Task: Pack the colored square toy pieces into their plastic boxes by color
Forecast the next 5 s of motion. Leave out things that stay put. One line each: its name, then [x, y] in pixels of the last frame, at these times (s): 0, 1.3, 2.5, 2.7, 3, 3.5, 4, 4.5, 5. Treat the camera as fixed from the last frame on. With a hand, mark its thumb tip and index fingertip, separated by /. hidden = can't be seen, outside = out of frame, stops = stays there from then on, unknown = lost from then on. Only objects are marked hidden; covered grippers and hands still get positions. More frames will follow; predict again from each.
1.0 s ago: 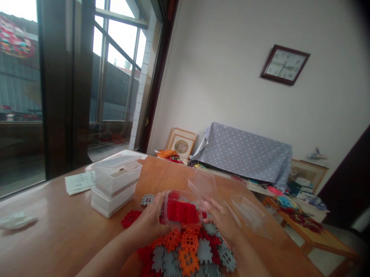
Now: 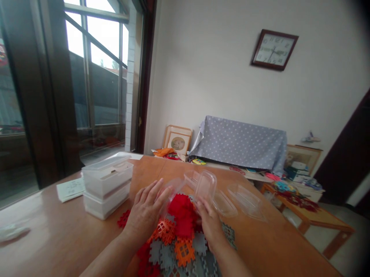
clear plastic box: [171, 192] [161, 184] [175, 198] [171, 182] [167, 170] [165, 174] stops
clear plastic lid: [205, 190] [188, 203] [179, 210] [174, 193] [168, 177] [164, 180] stops
left hand: [160, 205]/[171, 189] [159, 196]/[156, 179] [166, 211]/[166, 183] [167, 194]/[163, 173] [167, 176]/[159, 164] [164, 180]/[158, 169] [159, 180]/[161, 169] [157, 182]/[162, 179] [179, 195]/[179, 196]
right hand: [200, 202]/[197, 197] [208, 196]/[205, 197] [208, 194]/[200, 193] [214, 194]/[206, 195] [216, 195]/[210, 196] [213, 197]/[210, 198] [212, 197]/[209, 200] [213, 197]/[209, 200] [196, 211]/[196, 205]

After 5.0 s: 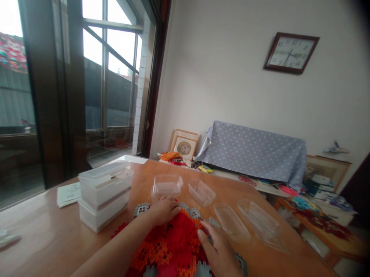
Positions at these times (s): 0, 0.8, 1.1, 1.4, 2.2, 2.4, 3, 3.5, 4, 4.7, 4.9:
clear plastic lid: [231, 222] [228, 216] [230, 219] [229, 218] [204, 187] stops
long clear plastic box: [262, 220] [262, 220] [262, 220] [262, 220] [262, 220] [262, 220] [258, 216] [240, 215] [236, 215] [231, 214] [231, 214]
long clear plastic lid: [264, 231] [264, 231] [264, 231] [264, 231] [264, 231] [264, 231] [264, 231] [264, 231] [264, 231] [273, 233] [288, 245]
left hand: [181, 210]/[181, 210] [172, 224]/[176, 212] [169, 233]/[173, 218] [167, 231]/[172, 220] [166, 230]/[171, 222] [167, 229]/[172, 222] [168, 229]/[172, 220] stops
right hand: [200, 234]/[201, 225] [223, 226]/[225, 229] [230, 240]/[231, 241] [236, 237]/[234, 239] [210, 196]/[210, 198] [207, 201]/[205, 199] [245, 218]/[248, 209] [242, 217]/[241, 209] unknown

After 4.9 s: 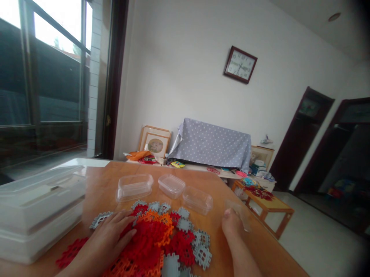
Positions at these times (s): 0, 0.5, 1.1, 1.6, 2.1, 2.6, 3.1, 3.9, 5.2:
long clear plastic lid: [237, 215] [237, 219] [226, 197] [199, 198] stops
pile of red, orange and gray square toy pieces: [149, 242] [149, 242] [149, 242] [149, 242] [149, 242] [144, 257] [147, 259] [141, 251] [146, 244]
left hand: [135, 230]/[138, 222] [135, 230]/[138, 221] [134, 230]/[139, 221] [134, 231]/[139, 224] [131, 225]/[133, 219] [139, 243]/[142, 218] [142, 239]/[144, 226] [130, 233]/[117, 218] [142, 270]/[142, 220]
right hand: [229, 214]/[225, 216] [228, 218]/[228, 219] [231, 209]/[229, 210] [211, 212]/[209, 214] [195, 215]/[194, 216] [155, 266]/[155, 223] [170, 227]/[177, 205] [165, 232]/[174, 205] [148, 212]/[151, 206]

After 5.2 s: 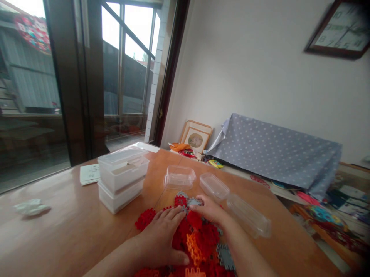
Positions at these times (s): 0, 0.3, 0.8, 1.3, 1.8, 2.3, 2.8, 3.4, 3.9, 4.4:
pile of red, orange and gray square toy pieces: [189, 239] [189, 240] [193, 249] [196, 250] [190, 253] [189, 254] [187, 251] [185, 251] [190, 251] [189, 244]
left hand: [187, 267]/[187, 212] [185, 261]/[183, 206] [177, 233]/[181, 199] outside/[191, 216] [173, 227]/[186, 208] [184, 223]/[180, 211] [187, 219]/[187, 216] [177, 199]/[177, 206] [187, 227]/[185, 217] [191, 220]/[193, 218]
right hand: [191, 206]/[193, 200] [196, 210]/[194, 205] [226, 228]/[220, 222] [221, 236]/[220, 225] outside/[206, 250] outside/[196, 261] [199, 268]/[197, 233] outside/[225, 236] outside/[214, 254] [208, 263]/[207, 234]

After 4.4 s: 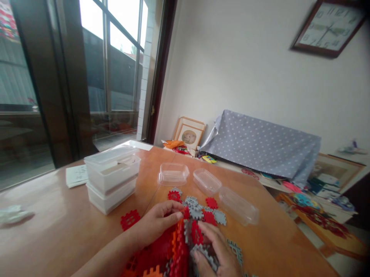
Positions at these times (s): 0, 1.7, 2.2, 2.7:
pile of red, orange and gray square toy pieces: [182, 238] [173, 234] [180, 237] [183, 238]
left hand: [184, 215]/[186, 213] [163, 188]/[168, 193] [172, 196]/[176, 203] [174, 200]/[174, 211]
right hand: [201, 254]/[200, 227] [169, 203]/[169, 193] [191, 212]/[188, 213] [206, 207]/[201, 205]

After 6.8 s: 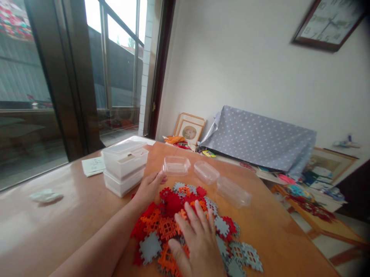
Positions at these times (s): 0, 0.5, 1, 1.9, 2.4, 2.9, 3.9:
pile of red, orange and gray square toy pieces: [185, 227] [187, 234] [187, 233] [188, 224] stops
left hand: [164, 172]/[168, 178] [165, 173]/[166, 177] [165, 242]/[158, 204] [192, 230]/[187, 204] [185, 209]/[183, 199] [184, 237]/[189, 197] [177, 183]/[176, 186]
right hand: [176, 245]/[176, 217] outside/[210, 243] [192, 267]/[203, 231] [198, 228]/[203, 206] [200, 215]/[205, 195] [195, 233]/[199, 199] [211, 204]/[212, 192]

